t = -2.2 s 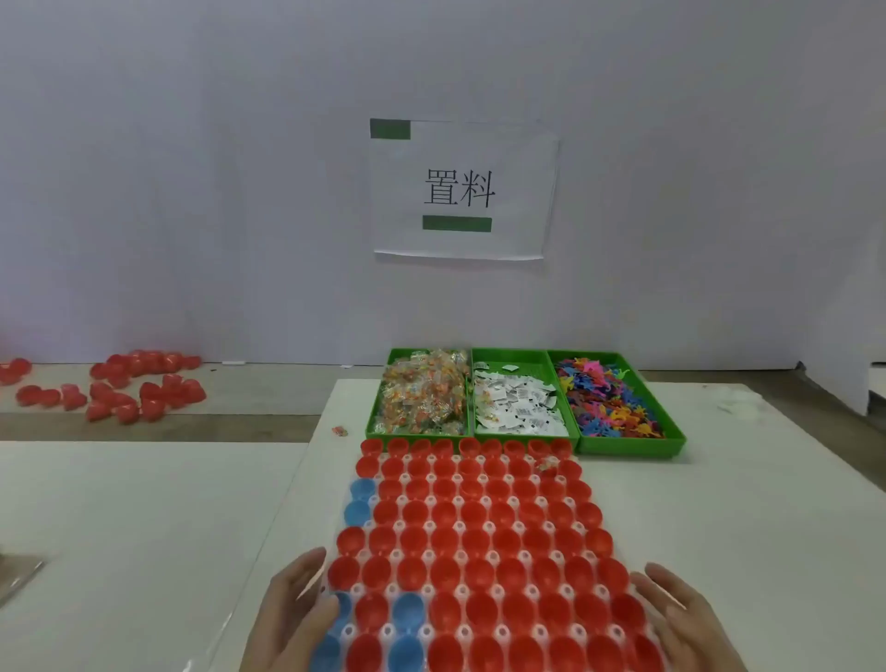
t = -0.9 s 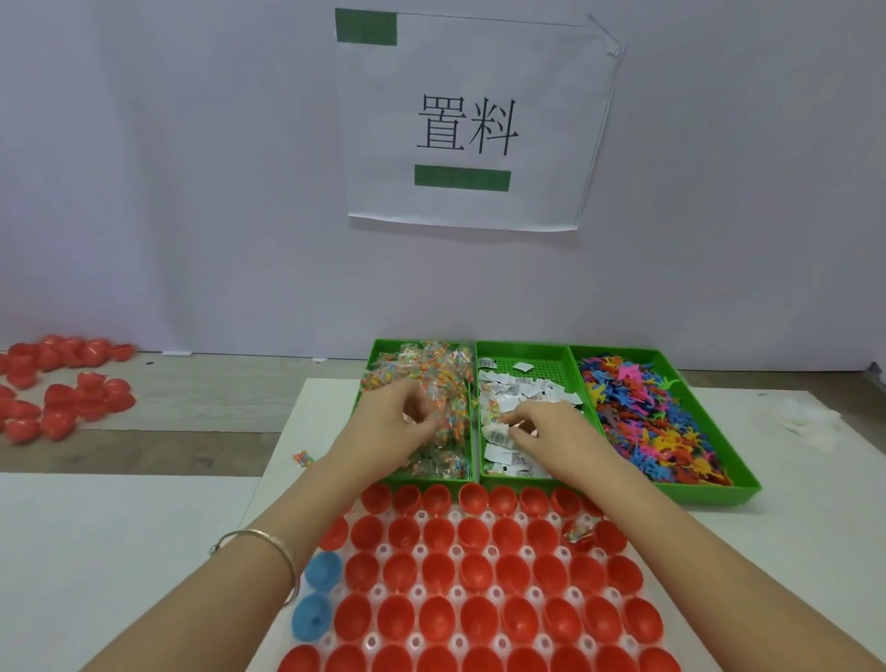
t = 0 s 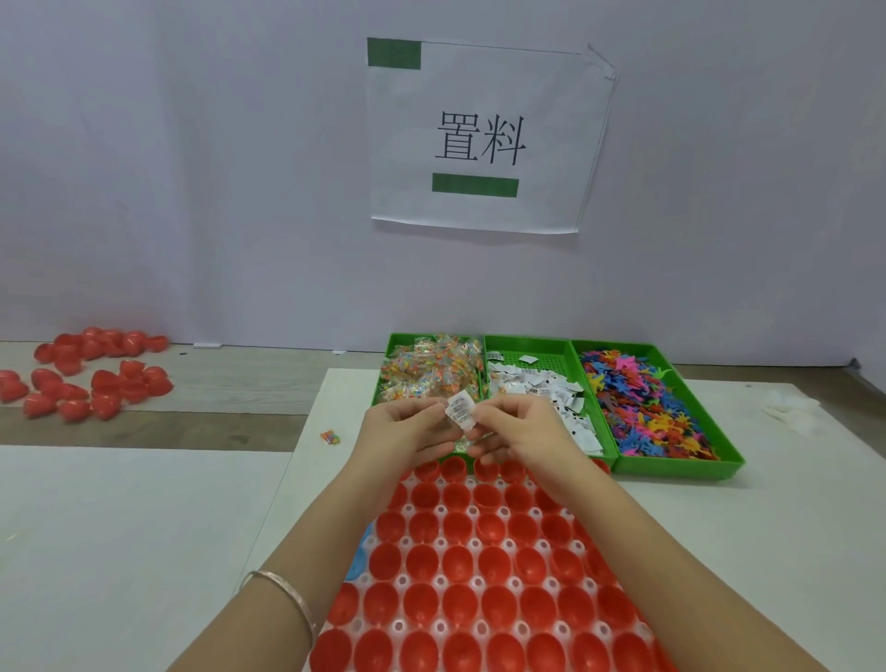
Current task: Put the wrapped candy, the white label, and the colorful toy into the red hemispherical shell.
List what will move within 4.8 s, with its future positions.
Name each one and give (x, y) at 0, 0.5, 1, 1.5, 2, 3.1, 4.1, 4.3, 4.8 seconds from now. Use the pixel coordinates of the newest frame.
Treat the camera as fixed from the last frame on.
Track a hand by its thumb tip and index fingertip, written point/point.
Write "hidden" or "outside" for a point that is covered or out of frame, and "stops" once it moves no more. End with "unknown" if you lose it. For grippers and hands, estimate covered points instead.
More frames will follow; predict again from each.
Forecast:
white barcode label: (461, 409) (467, 414) (470, 407) (474, 394) (474, 399) (464, 409) (457, 426) (416, 430) (375, 455)
pink plastic toy: hidden hidden hidden hidden hidden (627, 365) (461, 420) (420, 421) (372, 449)
left hand: (445, 405)/(452, 404) (454, 408)/(460, 409) (457, 402)/(465, 396) (462, 392)/(471, 386) (472, 396)/(481, 392) (457, 400)/(456, 398) (441, 419)/(462, 421) (382, 415)/(392, 407) (370, 473)/(366, 443)
right hand: (470, 409)/(466, 420) (476, 406)/(479, 415) (535, 417)/(535, 404) (493, 393)/(495, 381) (474, 404)/(481, 385) (633, 363)/(639, 364) (469, 418)/(472, 412) (424, 418)/(421, 409) (379, 436)/(370, 434)

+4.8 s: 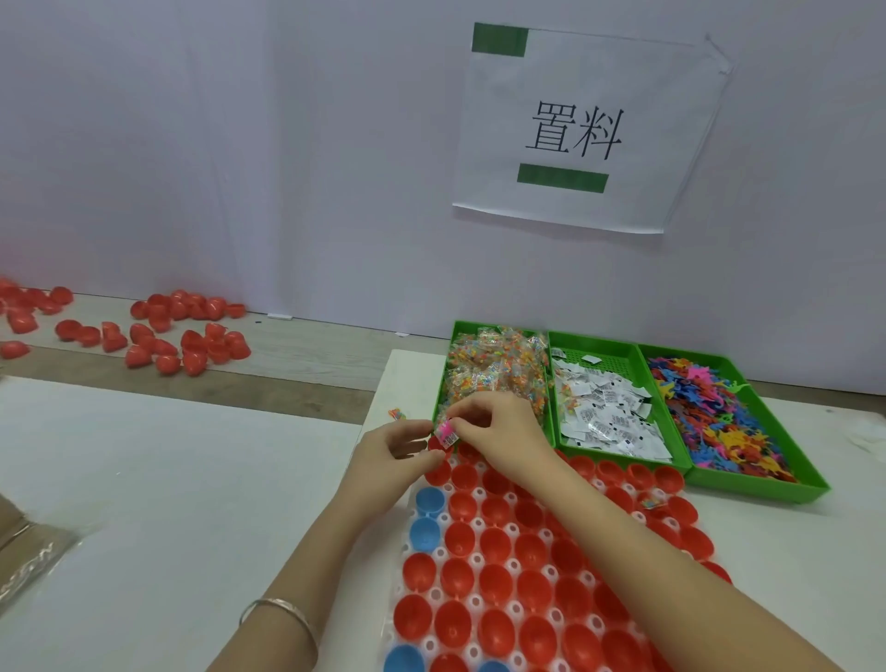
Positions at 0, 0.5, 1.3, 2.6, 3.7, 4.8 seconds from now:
pink plastic toy: (444, 431) (436, 444) (434, 447) hidden hidden (441, 447)
clear-wrapped candy: hidden hidden hidden (521, 373) (542, 399) (560, 404)
white barcode label: hidden hidden hidden hidden (630, 411) (574, 396)
left hand: (441, 454)/(438, 424) (436, 458)/(434, 434) (439, 459)/(427, 433) (517, 377)/(516, 362) (534, 396)/(532, 390) (563, 396)/(555, 392)
right hand: (451, 419)/(443, 416) (437, 434)/(430, 431) (435, 443)/(427, 425) (527, 389)/(523, 384) (626, 405)/(627, 410) (578, 396)/(579, 391)

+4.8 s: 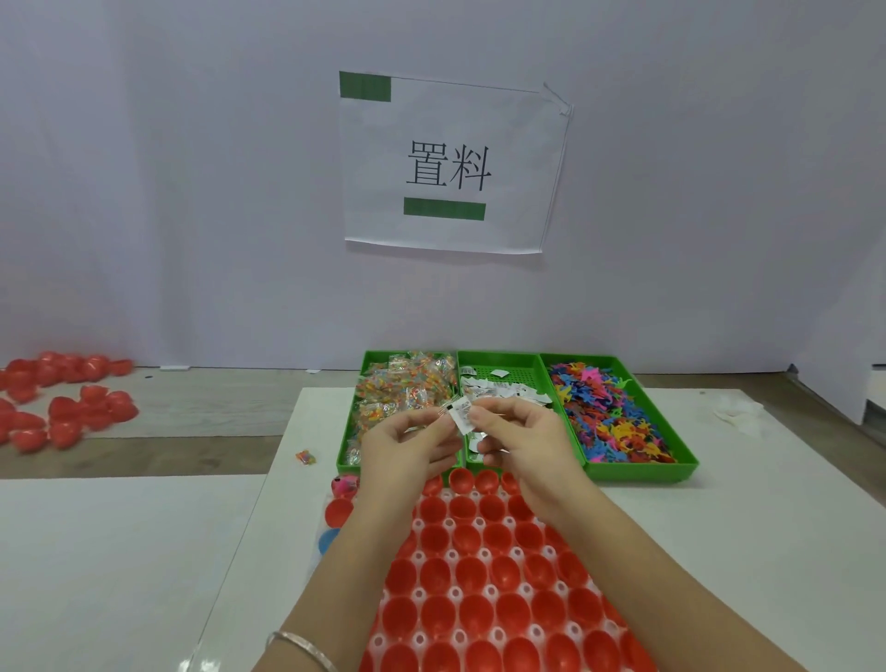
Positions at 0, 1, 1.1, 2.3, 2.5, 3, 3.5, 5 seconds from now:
clear-wrapped candy: (451, 424) hidden hidden hidden hidden hidden (450, 440) (366, 478)
white barcode label: (464, 414) (459, 411) (459, 411) (450, 418) (454, 415) (440, 408) (453, 422) hidden
yellow plastic toy: hidden hidden hidden (585, 384) (514, 380) (460, 413) (464, 431) (374, 475)
left hand: (452, 416)/(446, 413) (457, 421)/(451, 416) (457, 419)/(451, 413) (448, 427)/(440, 423) (449, 423)/(443, 420) (437, 420)/(432, 415) (453, 436)/(454, 434) (380, 491)/(333, 449)
right hand: (466, 414)/(468, 409) (597, 422)/(605, 418) (588, 431)/(601, 429) (583, 384)/(580, 379) (521, 381)/(521, 374) (469, 407)/(463, 399) (464, 412)/(453, 379) (372, 470)/(369, 468)

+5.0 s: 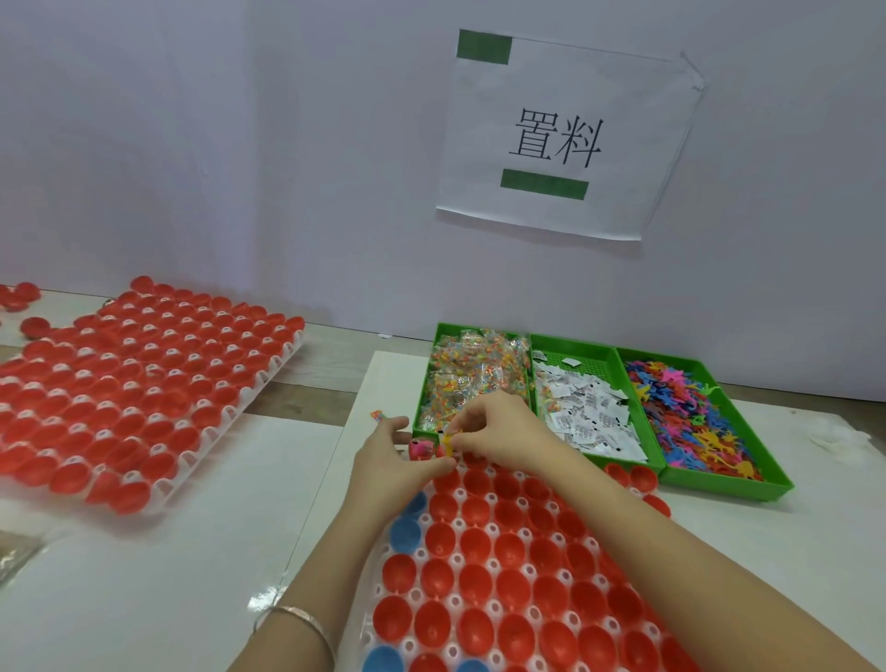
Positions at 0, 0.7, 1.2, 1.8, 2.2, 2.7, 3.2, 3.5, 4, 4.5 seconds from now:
left hand: (455, 459)/(409, 412) (446, 467)/(413, 424) (453, 473)/(416, 426) (427, 462)/(417, 433) (445, 470)/(449, 454) (438, 473)/(444, 453) (430, 426)/(441, 406) (495, 393)/(507, 380) (517, 424)/(520, 419) (516, 408)/(509, 410)
right hand: (448, 438)/(445, 436) (439, 445)/(438, 439) (446, 457)/(433, 419) (459, 452)/(429, 430) (460, 443)/(432, 437) (438, 453)/(439, 444) (596, 374)/(593, 368) (667, 451)/(673, 439) (670, 449)/(670, 444) (678, 428)/(689, 426)

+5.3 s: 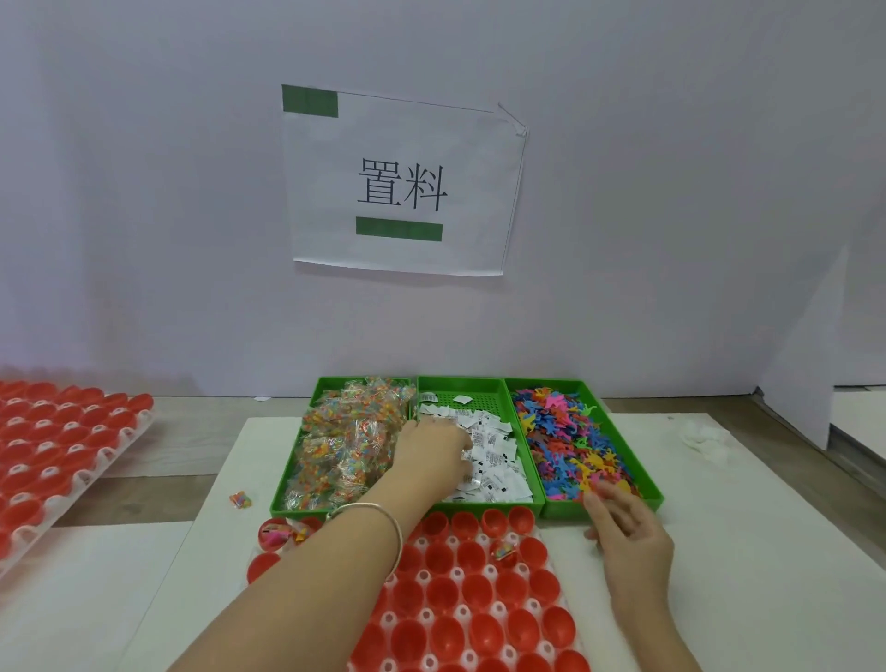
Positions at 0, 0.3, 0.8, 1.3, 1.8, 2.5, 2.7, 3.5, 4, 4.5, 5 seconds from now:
red-orange plastic toy: (588, 488) (595, 486) (575, 494) (399, 520) (383, 512) (298, 496) (309, 494) (315, 468) (321, 458) (321, 472) (310, 472)
white barcode label: hidden hidden (449, 425) (383, 503) (368, 518) (294, 495) (305, 492) (312, 467) (309, 470) (310, 479) hidden
clear-wrapped candy: hidden hidden hidden hidden hidden (353, 468) (356, 469) (337, 469) (319, 474) (319, 485) (304, 486)
left hand: (468, 455)/(467, 440) (472, 462)/(468, 454) (458, 428)/(448, 430) (382, 520)/(390, 496) (370, 542)/(386, 508) (292, 513)/(292, 503) (298, 509)/(303, 497) (311, 489)/(310, 477) (316, 498)/(320, 477) (312, 504)/(321, 478) (306, 498)/(317, 482)
right hand: (587, 494)/(595, 481) (594, 495)/(603, 484) (577, 495)/(586, 479) (399, 521)/(403, 488) (373, 518)/(378, 510) (337, 465)/(362, 474) (349, 459)/(363, 474) (351, 466)/(350, 450) (334, 453)/(325, 453) (331, 464)/(319, 466) (306, 489)/(308, 470)

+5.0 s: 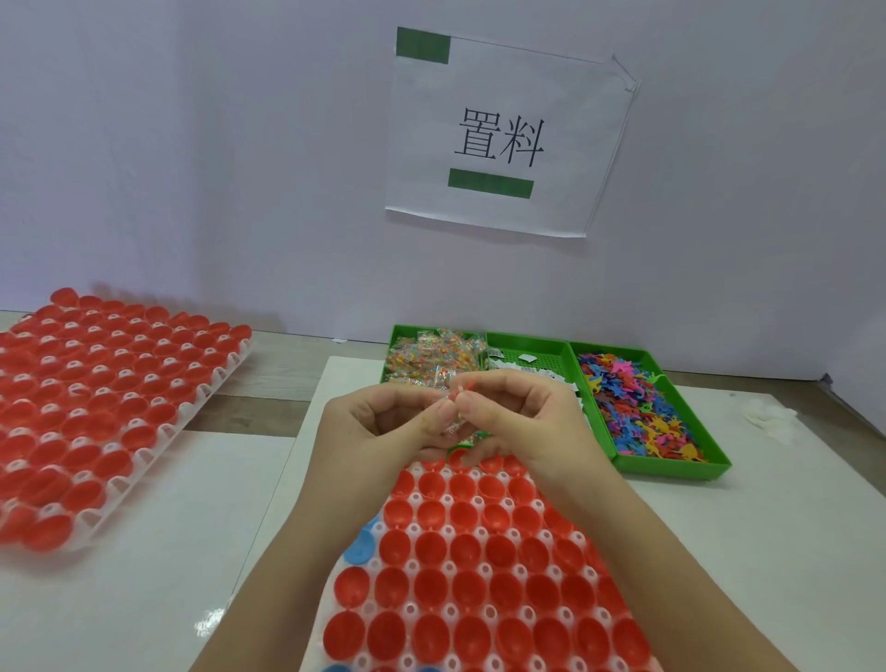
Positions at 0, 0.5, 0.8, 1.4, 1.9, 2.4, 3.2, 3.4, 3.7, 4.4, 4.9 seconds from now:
red-orange plastic toy: (454, 389) (454, 405) (458, 392) (500, 345) (494, 354) (475, 361) (459, 389) (457, 384) (460, 382) (447, 407) (429, 436)
white barcode label: hidden hidden hidden (453, 382) (439, 369) (446, 372) (452, 390) (453, 384) (454, 378) (448, 418) (429, 440)
clear-wrapped candy: (448, 400) (451, 421) (451, 419) (449, 400) (447, 392) (456, 399) (451, 406) (452, 402) (454, 400) (446, 429) hidden
left hand: (455, 409)/(457, 399) (452, 428)/(452, 408) (443, 407)/(452, 392) (435, 394)/(442, 382) (430, 388)/(433, 364) (443, 397)/(449, 370) (433, 389)/(434, 372) (435, 382)/(438, 362) (438, 394)/(441, 369) (443, 412)/(441, 394) (444, 477)/(453, 464)
right hand: (453, 402)/(447, 389) (457, 410)/(446, 401) (455, 401)/(446, 387) (519, 334)/(504, 331) (514, 343)/(499, 341) (497, 348)/(480, 344) (478, 370)/(458, 367) (475, 364)/(460, 362) (482, 366)/(462, 363) (449, 400)/(445, 394) (432, 429)/(430, 427)

